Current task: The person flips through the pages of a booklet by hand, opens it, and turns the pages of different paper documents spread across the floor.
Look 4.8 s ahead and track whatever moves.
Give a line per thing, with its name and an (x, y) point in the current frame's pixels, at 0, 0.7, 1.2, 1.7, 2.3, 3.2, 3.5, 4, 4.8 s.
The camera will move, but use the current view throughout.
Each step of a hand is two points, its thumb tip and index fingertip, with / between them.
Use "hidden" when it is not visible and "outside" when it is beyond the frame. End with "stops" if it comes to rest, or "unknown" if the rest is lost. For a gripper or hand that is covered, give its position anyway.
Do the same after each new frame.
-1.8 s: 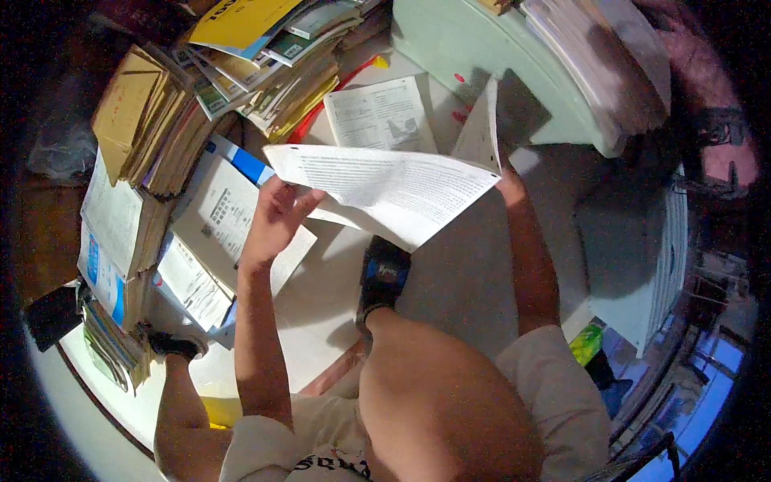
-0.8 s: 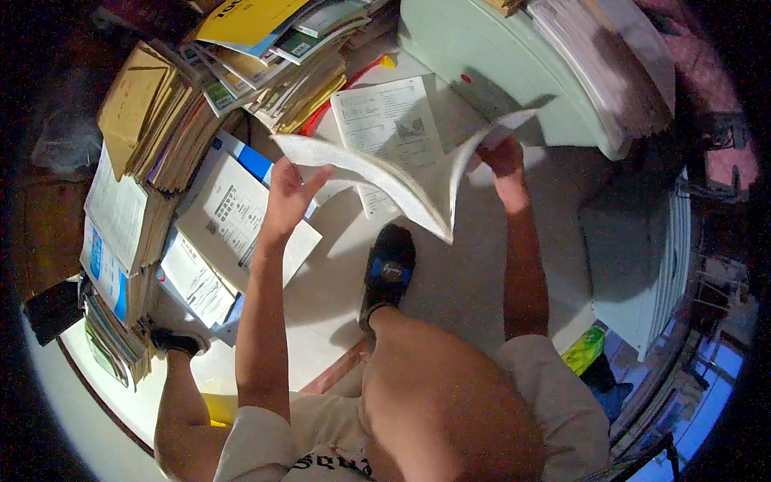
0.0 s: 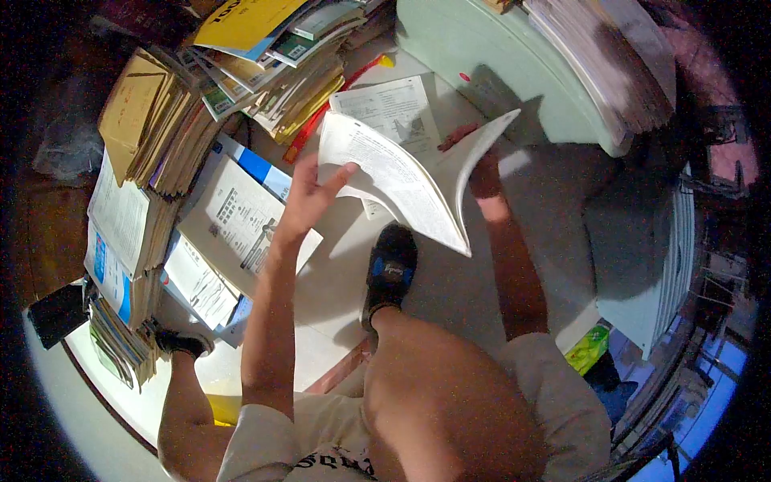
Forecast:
folded white printed booklet: (416, 193) (386, 207) (374, 219) (298, 208) (263, 243) (393, 141) (388, 145) (391, 145) (404, 132)
thick stack of white printed papers: (393, 111) (393, 111) (393, 111) (393, 111) (393, 111) hidden hidden (390, 144) (397, 103)
left hand: (353, 169)/(354, 159) (344, 204)/(336, 187) (343, 224)/(314, 198) (282, 240)/(276, 238) (241, 263)/(240, 253) (358, 163)/(349, 152) (358, 169)/(344, 157) (371, 158)/(349, 157) (367, 167)/(354, 142)
right hand: (455, 146)/(454, 143) (365, 226)/(368, 222) (331, 237)/(340, 236) (340, 190)/(348, 180) (275, 238)/(273, 224) (441, 136)/(446, 131) (432, 139)/(443, 129) (429, 147)/(442, 135) (428, 153)/(431, 130)

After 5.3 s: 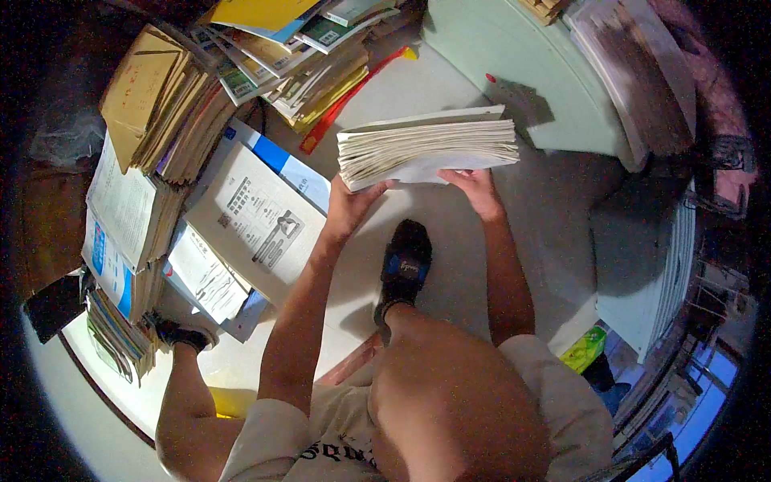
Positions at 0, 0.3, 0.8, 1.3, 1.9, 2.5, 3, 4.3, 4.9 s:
folded white printed booklet: (428, 166) (432, 160) hidden hidden hidden hidden hidden (436, 154) (394, 148)
thick stack of white printed papers: (428, 145) (426, 141) (432, 175) (431, 183) (432, 195) (433, 195) (432, 189) (427, 144) (394, 152)
left hand: (389, 185)/(386, 167) (386, 183)/(382, 168) (386, 198)/(387, 178) (389, 200)/(392, 174) (384, 212)/(385, 181) (383, 211)/(384, 180) (381, 208)/(383, 183) (374, 194)/(376, 182) (376, 188)/(369, 174)
right hand: (442, 173)/(443, 153) (439, 175)/(445, 154) (449, 192)/(452, 171) (451, 195)/(451, 175) (430, 195)/(425, 177) (435, 195)/(429, 182) (430, 194)/(430, 184) (432, 179)/(433, 165) (427, 171)/(431, 157)

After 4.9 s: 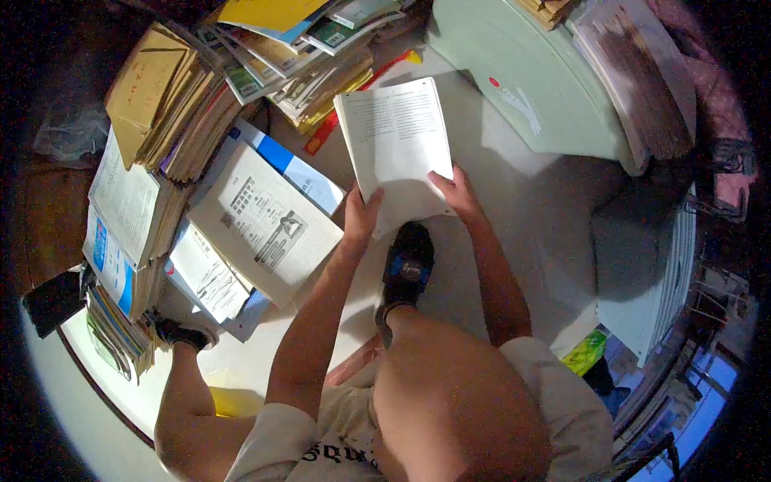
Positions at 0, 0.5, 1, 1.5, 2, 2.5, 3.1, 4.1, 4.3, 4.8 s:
folded paper with QR code cover: (264, 223) (264, 223) (264, 223) (264, 223) (264, 223) (264, 223) (264, 223) (250, 211) (244, 234) (279, 215)
left hand: (379, 190)/(373, 176) (377, 208)/(365, 194) (326, 229)/(328, 213) (269, 247)/(266, 235) (272, 248)/(269, 238) (271, 247)/(270, 238) (271, 248)/(269, 238) (276, 238)/(265, 228) (248, 234)/(251, 229) (238, 256)/(250, 247)
right hand: (430, 174)/(435, 160) (434, 174)/(441, 162) (416, 166)/(419, 143) (286, 201)/(283, 176) (285, 203)/(279, 181) (284, 209)/(279, 187) (283, 198)/(284, 179) (279, 191)/(281, 185) (263, 235)/(258, 225) (296, 206)/(295, 191)

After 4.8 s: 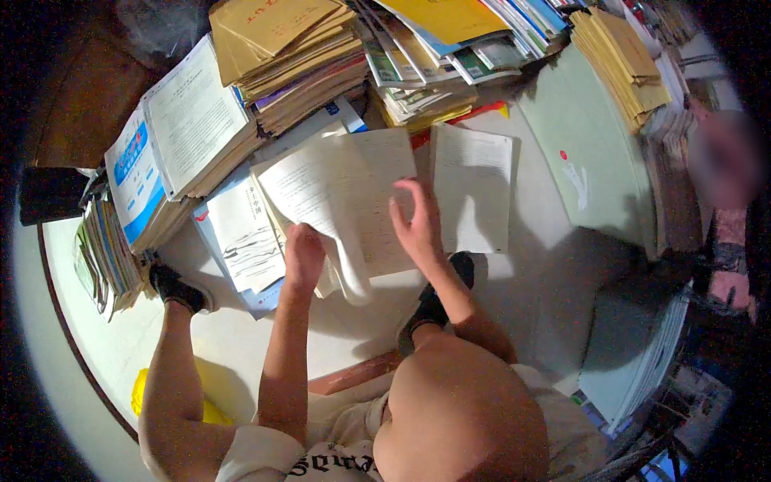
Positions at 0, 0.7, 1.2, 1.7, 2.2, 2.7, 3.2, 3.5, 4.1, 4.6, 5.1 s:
folded paper with QR code cover: (343, 205) (365, 217) (421, 209) (431, 203) (425, 198) stops
folded printed text sheet: (321, 172) (321, 172) (321, 172) (321, 172) (321, 172) (321, 172) (321, 172) (321, 172) (283, 221) (268, 215) (342, 201)
left hand: (295, 230)/(310, 225) (278, 234)/(295, 224) (333, 217)/(324, 201) (338, 212)/(334, 198) (156, 406)/(124, 344) (153, 433)/(118, 389) (178, 199)/(183, 182) (283, 232)/(272, 216) (283, 232)/(275, 218) (241, 222)/(229, 205) (345, 231)/(332, 205)
right hand: (391, 202)/(395, 188) (432, 209)/(455, 194) (501, 204)/(504, 204) (505, 199)/(508, 200) (478, 195)/(489, 183) (442, 204)/(450, 188) (415, 207)/(418, 189) (348, 235)/(336, 212) (354, 230)/(347, 209) (363, 202)/(347, 201) (385, 211)/(386, 202)

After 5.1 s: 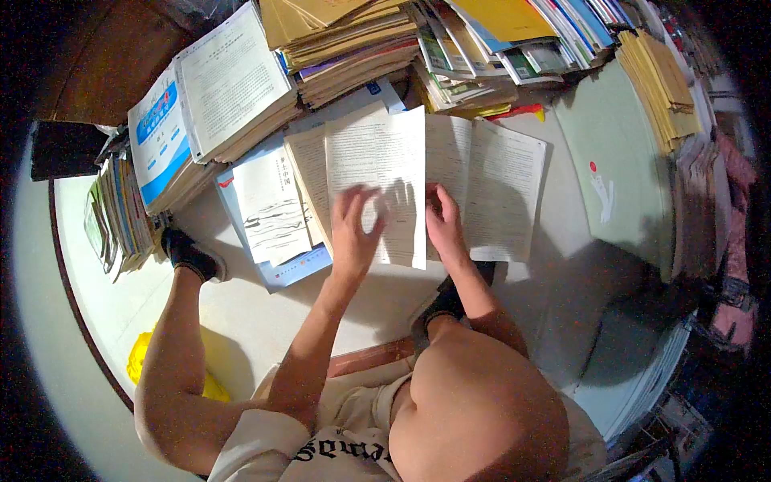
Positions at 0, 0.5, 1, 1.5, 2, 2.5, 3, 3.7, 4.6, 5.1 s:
folded printed text sheet: (379, 181) (388, 181) (394, 178) (434, 182) (488, 208) (472, 194) (468, 191) stops
left hand: (378, 212)/(369, 184) (387, 208)/(389, 197) (383, 209)/(382, 209) (325, 193)/(342, 174) (406, 211)/(404, 214) (385, 204)/(381, 205) (373, 202)/(368, 193) (369, 211)/(367, 199) (306, 204)/(310, 183) (324, 203)/(323, 182)
right hand: (418, 197)/(419, 189) (399, 212)/(404, 190) (409, 202)/(411, 192) (521, 212)/(522, 205) (551, 234)/(554, 229) (540, 217)/(543, 211) (517, 210)/(529, 197) (482, 196)/(487, 187) (348, 223)/(345, 196) (347, 215)/(348, 193)

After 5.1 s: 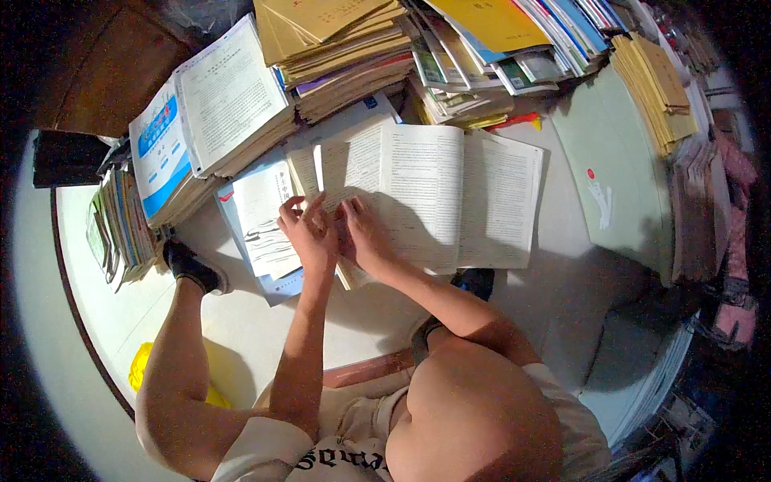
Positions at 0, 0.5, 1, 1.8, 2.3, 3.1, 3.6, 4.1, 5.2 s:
folded printed text sheet: (346, 175) (345, 174) (311, 174) (382, 185) (401, 198) (470, 197) (474, 205) (463, 203) (465, 199)
left hand: (322, 218)/(322, 197) (329, 212)/(316, 192) (244, 183)/(243, 171) (398, 223)/(398, 221) (394, 224)/(394, 221) (380, 215)/(384, 213) (394, 227)/(386, 230) (382, 229)/(373, 233) (306, 204)/(301, 195)
right hand: (346, 229)/(346, 207) (351, 223)/(350, 209) (394, 199)/(404, 176) (408, 231)/(413, 211) (407, 227)/(415, 210) (543, 234)/(546, 222) (543, 234)/(546, 225) (533, 228)/(536, 219) (445, 227)/(440, 213)

